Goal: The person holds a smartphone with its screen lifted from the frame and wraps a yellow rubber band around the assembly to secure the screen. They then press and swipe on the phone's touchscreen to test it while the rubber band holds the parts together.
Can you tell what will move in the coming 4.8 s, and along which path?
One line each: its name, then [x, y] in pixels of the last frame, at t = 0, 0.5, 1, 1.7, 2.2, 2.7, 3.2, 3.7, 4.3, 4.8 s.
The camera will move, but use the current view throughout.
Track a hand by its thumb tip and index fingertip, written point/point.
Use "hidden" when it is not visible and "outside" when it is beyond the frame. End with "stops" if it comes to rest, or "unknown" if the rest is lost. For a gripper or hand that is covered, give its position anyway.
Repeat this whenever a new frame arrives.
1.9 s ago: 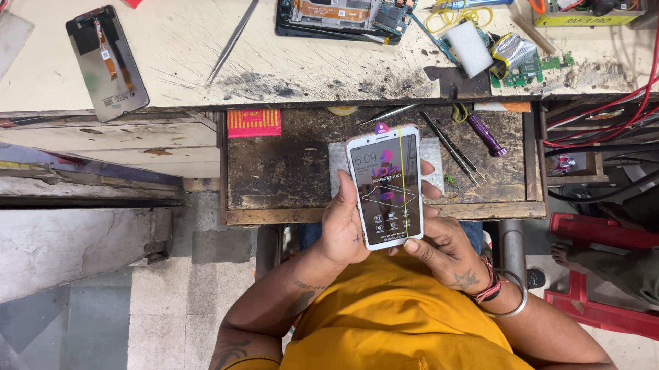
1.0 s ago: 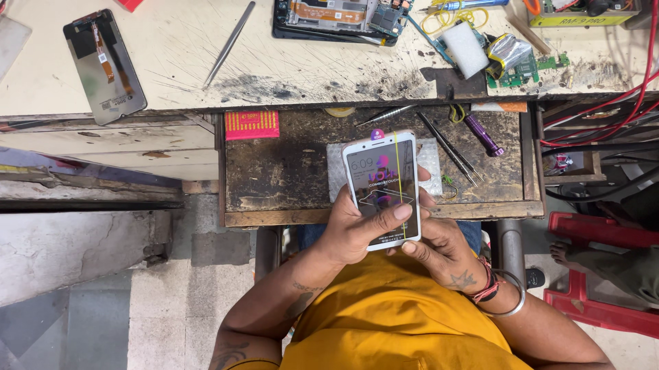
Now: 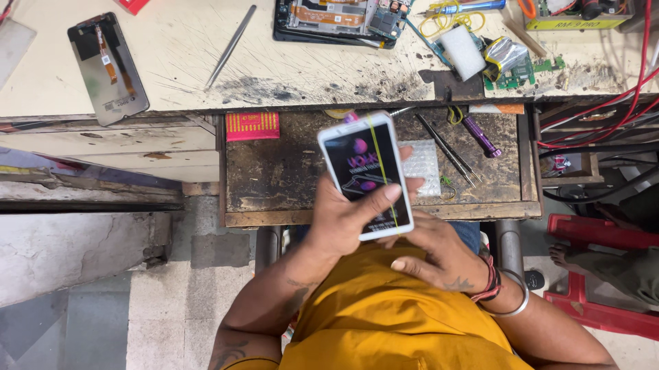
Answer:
white smartphone: [367, 177] [349, 134] [390, 212] [404, 237] [411, 241] [397, 231] [396, 209] [361, 175] [362, 174] [367, 187]
yellow rubber band: [383, 171] [397, 227] [442, 209] [442, 233] [443, 236] [415, 230] [413, 209] [376, 168] [375, 166] [385, 182]
left hand: [393, 189]/[389, 143] [378, 138]/[364, 88] [419, 228]/[425, 205] [415, 251]/[420, 229] [416, 254]/[420, 233] [413, 248]/[425, 205] [405, 212]/[414, 193] [355, 170]/[358, 135] [353, 169]/[357, 138] [357, 182]/[365, 155]
right hand: [397, 265]/[390, 246] [410, 318]/[388, 308] [469, 278]/[416, 192] [421, 277]/[409, 206] [422, 266]/[414, 218] [450, 225]/[411, 200] [437, 202]/[430, 171] [419, 225]/[435, 208] [419, 216]/[432, 210] [402, 219]/[407, 205]

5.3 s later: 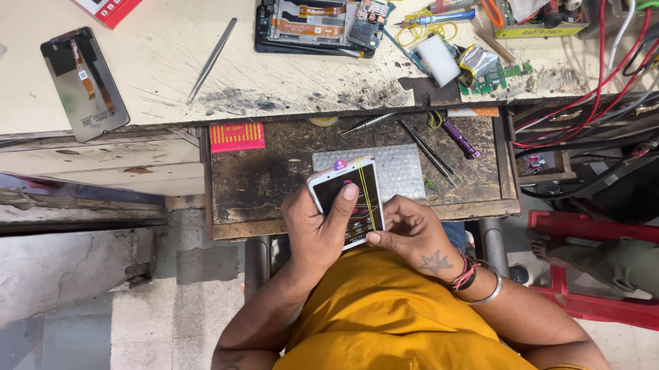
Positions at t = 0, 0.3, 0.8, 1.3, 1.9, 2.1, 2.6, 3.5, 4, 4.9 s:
white smartphone: [349, 203] [335, 200] [337, 211] [345, 214] [372, 225] [381, 237] [376, 213] [353, 191] [403, 194] [395, 181]
yellow rubber band: [367, 198] [351, 198] [353, 211] [360, 215] [382, 233] [391, 247] [385, 219] [369, 192] [384, 187] [411, 180]
yellow rubber band: [410, 35] [410, 35] [416, 27] [421, 20] [392, 187] [401, 188] [444, 190] [429, 178] [434, 201] [442, 159]
left hand: [351, 188]/[344, 176] [329, 182]/[329, 174] [339, 203]/[339, 196] [350, 201]/[351, 195] [371, 211]/[374, 200] [382, 224]/[384, 216] [380, 204]/[379, 193] [348, 182]/[348, 174] [405, 200]/[402, 186] [392, 176]/[388, 162]
right hand: [370, 239]/[375, 227] [417, 126]/[420, 120] [399, 46]/[411, 36] [415, 19]/[423, 14] [397, 188]/[395, 174] [413, 175]/[403, 170] [432, 217]/[425, 165] [555, 161]/[536, 199] [419, 246]/[403, 154] [472, 119]/[465, 79]

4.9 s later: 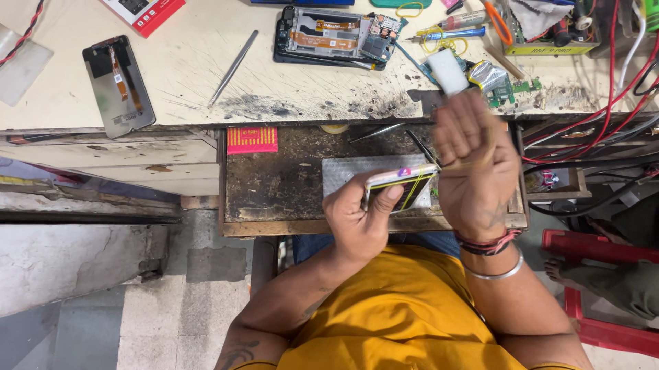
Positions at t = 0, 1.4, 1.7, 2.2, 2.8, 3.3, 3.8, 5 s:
white smartphone: [399, 189] [388, 213] [369, 206] [362, 204] [374, 211] [382, 206] [390, 212] [314, 137]
yellow rubber band: [415, 189] [372, 206] [355, 198] [344, 198] [358, 200] [363, 196] [374, 204] [295, 151]
yellow rubber band: [445, 170] [374, 257] [363, 251] [361, 246] [378, 256] [389, 250] [388, 258] [352, 180]
yellow rubber band: [410, 10] [410, 10] [408, 9] outside [407, 211] [435, 180] [418, 199] [378, 272]
left hand: [397, 184]/[394, 171] [390, 239]/[393, 213] [374, 231]/[376, 194] [368, 225]/[367, 194] [387, 233]/[390, 201] [397, 228]/[398, 187] [404, 229]/[398, 200] [331, 136]/[316, 116]
right hand: [477, 133]/[472, 94] [407, 121]/[406, 102] [412, 11]/[418, 2] outside [419, 195]/[417, 198] [429, 191]/[423, 160] [400, 222]/[409, 153] [379, 330]/[399, 232]

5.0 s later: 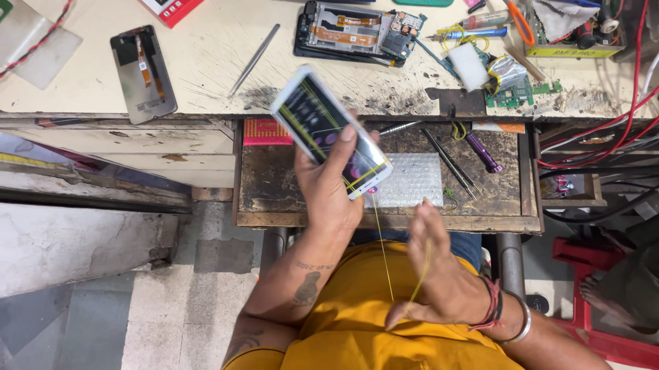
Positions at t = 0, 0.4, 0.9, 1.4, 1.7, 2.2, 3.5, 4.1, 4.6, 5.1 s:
white smartphone: [332, 132] [414, 207] [415, 232] [379, 222] [365, 225] [363, 223] [381, 203] [375, 207] [362, 215] [392, 235]
yellow rubber band: [312, 144] [389, 209] [396, 234] [361, 211] [349, 212] [346, 211] [365, 191] [361, 197] [348, 203] [377, 223]
yellow rubber band: [367, 176] [370, 202] [374, 230] [377, 256] [365, 256] [362, 255] [384, 244] [380, 247] [365, 253] [379, 270]
yellow rubber band: [389, 267] [451, 222] [449, 223] [395, 223] [378, 226] [373, 223] [391, 204] [385, 207] [372, 217] [403, 239]
yellow rubber band: [473, 43] [473, 43] [473, 43] [473, 43] [465, 34] [453, 21] [420, 172] [404, 206] hidden hidden
left hand: [349, 131]/[334, 111] [428, 227]/[418, 200] [420, 250]/[415, 221] [375, 221]/[389, 216] [364, 219]/[372, 221] [360, 221]/[368, 221] [378, 193]/[387, 174] [371, 197]/[381, 181] [362, 207]/[374, 191] [393, 228]/[401, 213]
right hand: [387, 326]/[412, 229] [461, 266]/[410, 191] [427, 246]/[416, 201] [474, 126]/[470, 111] [467, 30]/[461, 22] [471, 15]/[470, 12] [431, 169]/[420, 176] [415, 213]/[408, 197] [531, 259]/[510, 250] [411, 232]/[404, 215]

